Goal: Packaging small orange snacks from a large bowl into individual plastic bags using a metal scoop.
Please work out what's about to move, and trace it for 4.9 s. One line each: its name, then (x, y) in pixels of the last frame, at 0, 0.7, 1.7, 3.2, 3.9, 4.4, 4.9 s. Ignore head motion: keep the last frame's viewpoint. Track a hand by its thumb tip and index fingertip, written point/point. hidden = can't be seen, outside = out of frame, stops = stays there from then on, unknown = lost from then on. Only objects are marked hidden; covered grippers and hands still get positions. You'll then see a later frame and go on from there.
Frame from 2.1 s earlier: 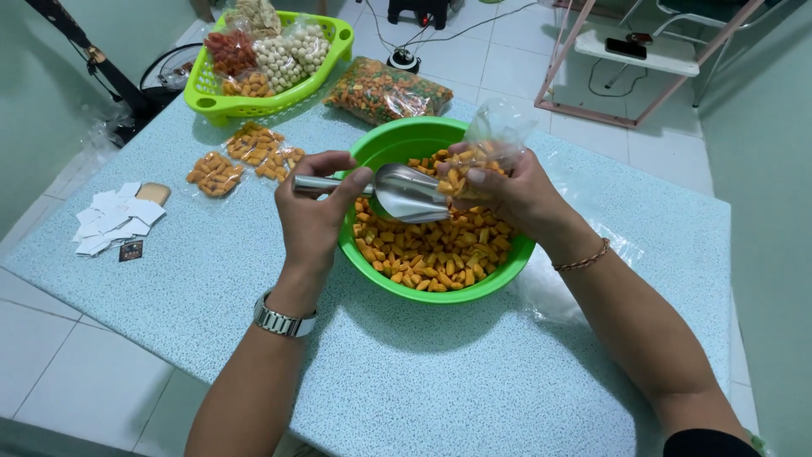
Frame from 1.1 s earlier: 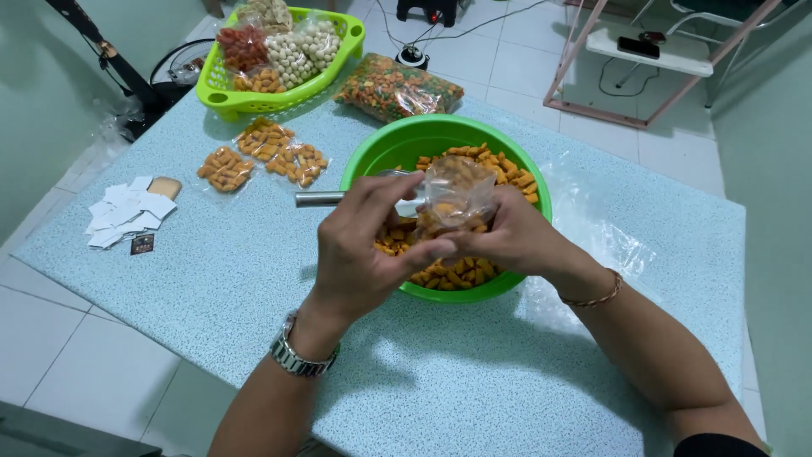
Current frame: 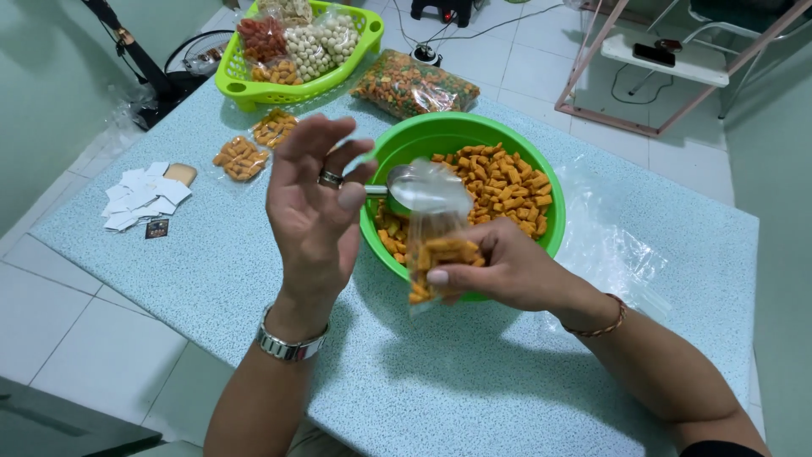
small clear plastic snack bag: (438, 248) (435, 232) (426, 226) (432, 249) (441, 216) (440, 214) (436, 209)
left hand: (359, 187)/(321, 120) (337, 181)/(330, 130) (296, 158)/(300, 141) (417, 219)/(449, 216) (438, 218)/(391, 139) (437, 220)/(422, 218) (435, 231)/(434, 209)
right hand: (432, 282)/(417, 267) (433, 272)/(418, 256) (423, 273)/(403, 246) (446, 254)/(421, 250) (443, 253)/(424, 218) (453, 220)/(427, 204) (453, 230)/(428, 201)

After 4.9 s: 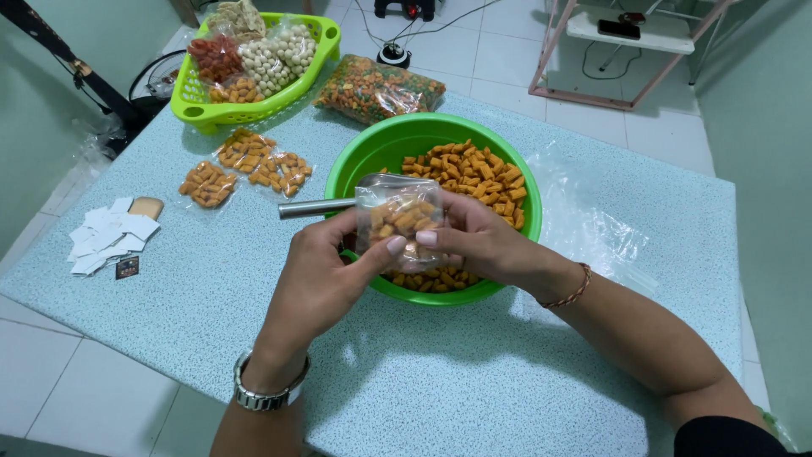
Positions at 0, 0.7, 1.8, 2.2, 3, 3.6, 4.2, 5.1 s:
small clear plastic snack bag: (400, 221) (388, 211) (195, 207) (252, 227) (242, 210) stops
small clear plastic snack bag: hidden hidden hidden hidden hidden hidden (590, 318) (469, 294)
left hand: (401, 243)/(401, 219) (383, 225)/(381, 196) (209, 231)/(195, 209) (275, 262)/(255, 229) (273, 260)/(259, 253) (508, 359)/(507, 361) (553, 341)/(561, 306) (414, 294)/(407, 266)
right hand: (422, 239)/(396, 210) (405, 229)/(392, 204) (424, 198)/(409, 190) (422, 209)/(405, 199) (463, 208)/(445, 200) (680, 147)/(661, 127) (523, 241)/(494, 216) (466, 304)/(417, 235)

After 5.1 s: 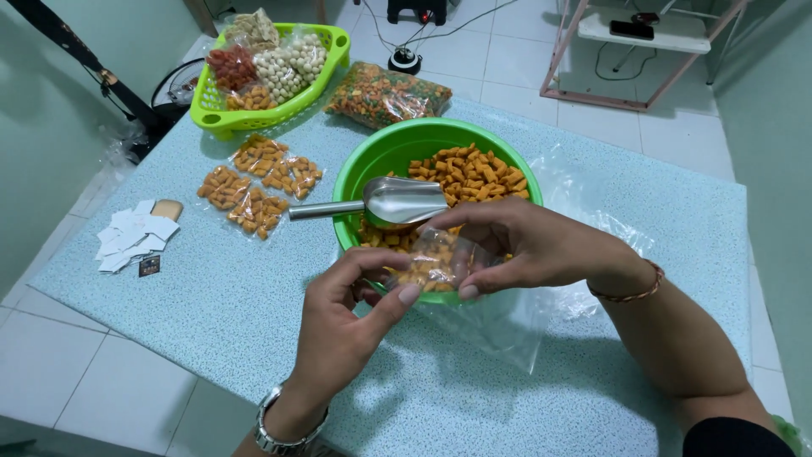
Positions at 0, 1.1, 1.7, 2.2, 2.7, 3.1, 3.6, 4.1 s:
small clear plastic snack bag: (467, 289) (415, 382) (369, 401) (383, 369) (376, 398) (384, 393) (391, 376) (357, 416)
left hand: (415, 289)/(409, 263) (378, 345)/(386, 351) (362, 349)/(352, 372) (375, 387)/(359, 391) (348, 364)/(343, 371) (358, 367)/(348, 352) (380, 374)/(381, 366) (347, 384)/(324, 366)
right hand: (464, 299)/(419, 233) (425, 351)/(432, 327) (388, 370)/(407, 379) (380, 336)/(386, 335) (380, 352)/(398, 359) (382, 346)/(370, 341) (384, 342)/(372, 341) (372, 398)/(364, 400)

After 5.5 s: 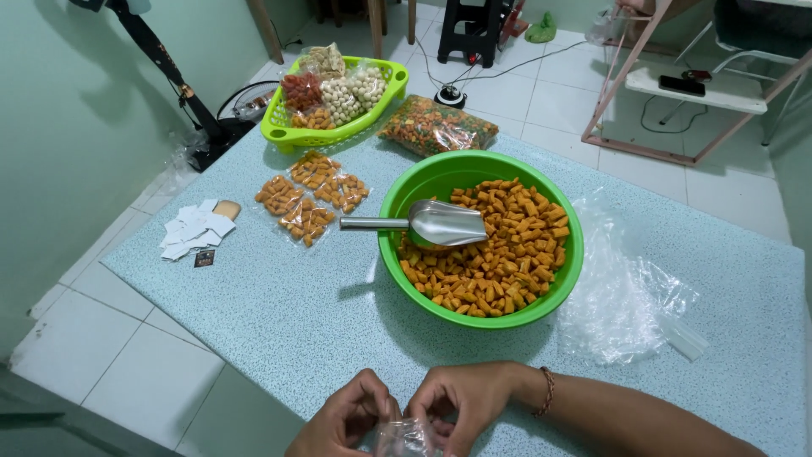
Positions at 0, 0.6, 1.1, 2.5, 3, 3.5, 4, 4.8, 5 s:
small clear plastic snack bag: (406, 439) (405, 433) (404, 433) (423, 420) (439, 423) (431, 427) (423, 425) (429, 419) (459, 441)
left hand: outside/(383, 413) outside/(385, 388) (366, 429)/(377, 387) (412, 436)/(400, 409) (419, 448)/(433, 437) (388, 426)/(391, 430) (391, 439)/(420, 430) (400, 425)/(409, 396) (386, 350)/(387, 317)
right hand: outside/(434, 447) (452, 451)/(431, 422) (431, 419)/(416, 407) (445, 429)/(409, 439) (449, 432)/(415, 435) (455, 442)/(430, 450) (458, 452)/(422, 448) (464, 452)/(408, 456) outside

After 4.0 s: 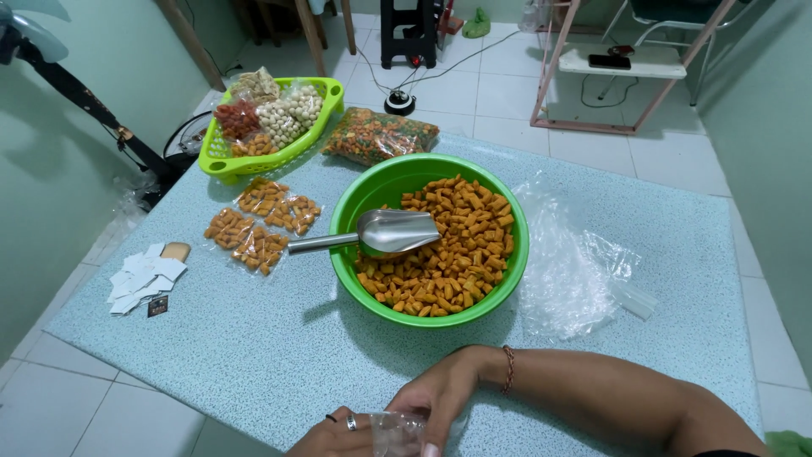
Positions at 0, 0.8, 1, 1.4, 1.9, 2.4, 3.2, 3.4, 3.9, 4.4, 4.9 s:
metal scoop: (377, 234) (377, 234) (377, 234) (377, 233) (369, 214) (391, 202) (402, 195) (433, 194) (424, 230) (444, 237) (387, 232)
small clear plastic snack bag: (401, 434) (397, 429) (430, 445) (455, 430) (509, 157) (531, 146) (520, 152) (530, 145) (513, 150) (512, 155) (502, 158)
left hand: (375, 454)/(403, 439) (363, 442)/(370, 411) (340, 370)/(337, 337) (350, 254)/(342, 236) (331, 237)/(341, 220) (359, 225)/(365, 196) (365, 196)/(383, 182) (412, 189)/(423, 184) (403, 237)/(417, 225) (432, 237)/(436, 232) (340, 242)/(367, 222)
right hand: (432, 455)/outside (438, 454)/outside outside outside/(430, 451) (473, 182)/(481, 129) (502, 148)/(514, 122) (491, 156)/(513, 126) (496, 153)/(524, 123) (478, 164)/(517, 123) (476, 164)/(511, 124) (468, 170)/(507, 126)

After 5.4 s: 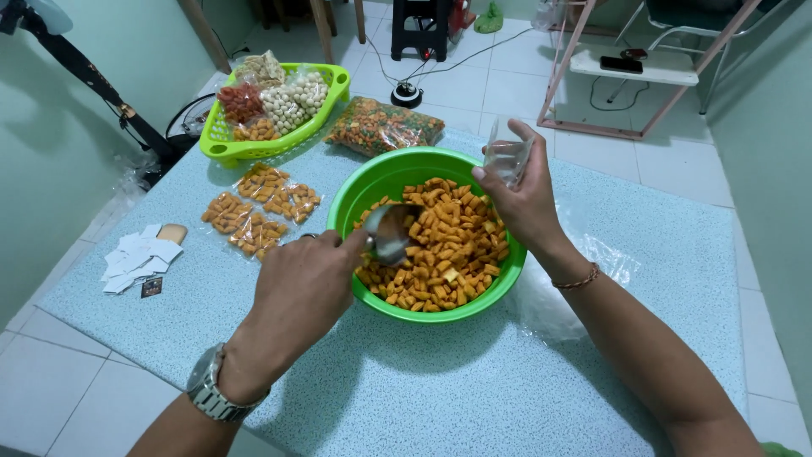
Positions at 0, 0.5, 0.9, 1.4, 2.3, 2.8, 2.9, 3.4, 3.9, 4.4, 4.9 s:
metal scoop: (383, 234) (395, 241) (404, 235) (345, 228) (383, 227) (376, 222) (379, 220) (370, 216) (349, 230) (394, 260) (326, 232)
small clear plastic snack bag: (506, 155) (502, 158) (499, 156) (455, 192) (445, 220) (442, 215) (444, 216) (446, 210) (452, 206) (463, 180) (448, 201)
left hand: (338, 271)/(359, 248) (378, 262)/(380, 255) (375, 252)/(381, 240) (313, 247)/(321, 237) (352, 229)/(358, 212) (348, 234)/(357, 212) (349, 233)/(360, 212) (334, 230)/(348, 204) (328, 247)/(332, 226) (366, 264)/(373, 248) (295, 250)/(295, 232)
right hand: (473, 169)/(513, 124) (467, 175)/(507, 126) (464, 179)/(508, 125) (453, 214)/(447, 151) (449, 243)/(420, 194) (449, 245)/(420, 184) (448, 246)/(423, 182) (449, 245)/(423, 177) (448, 230)/(431, 166) (451, 196)/(463, 133) (444, 230)/(434, 163)

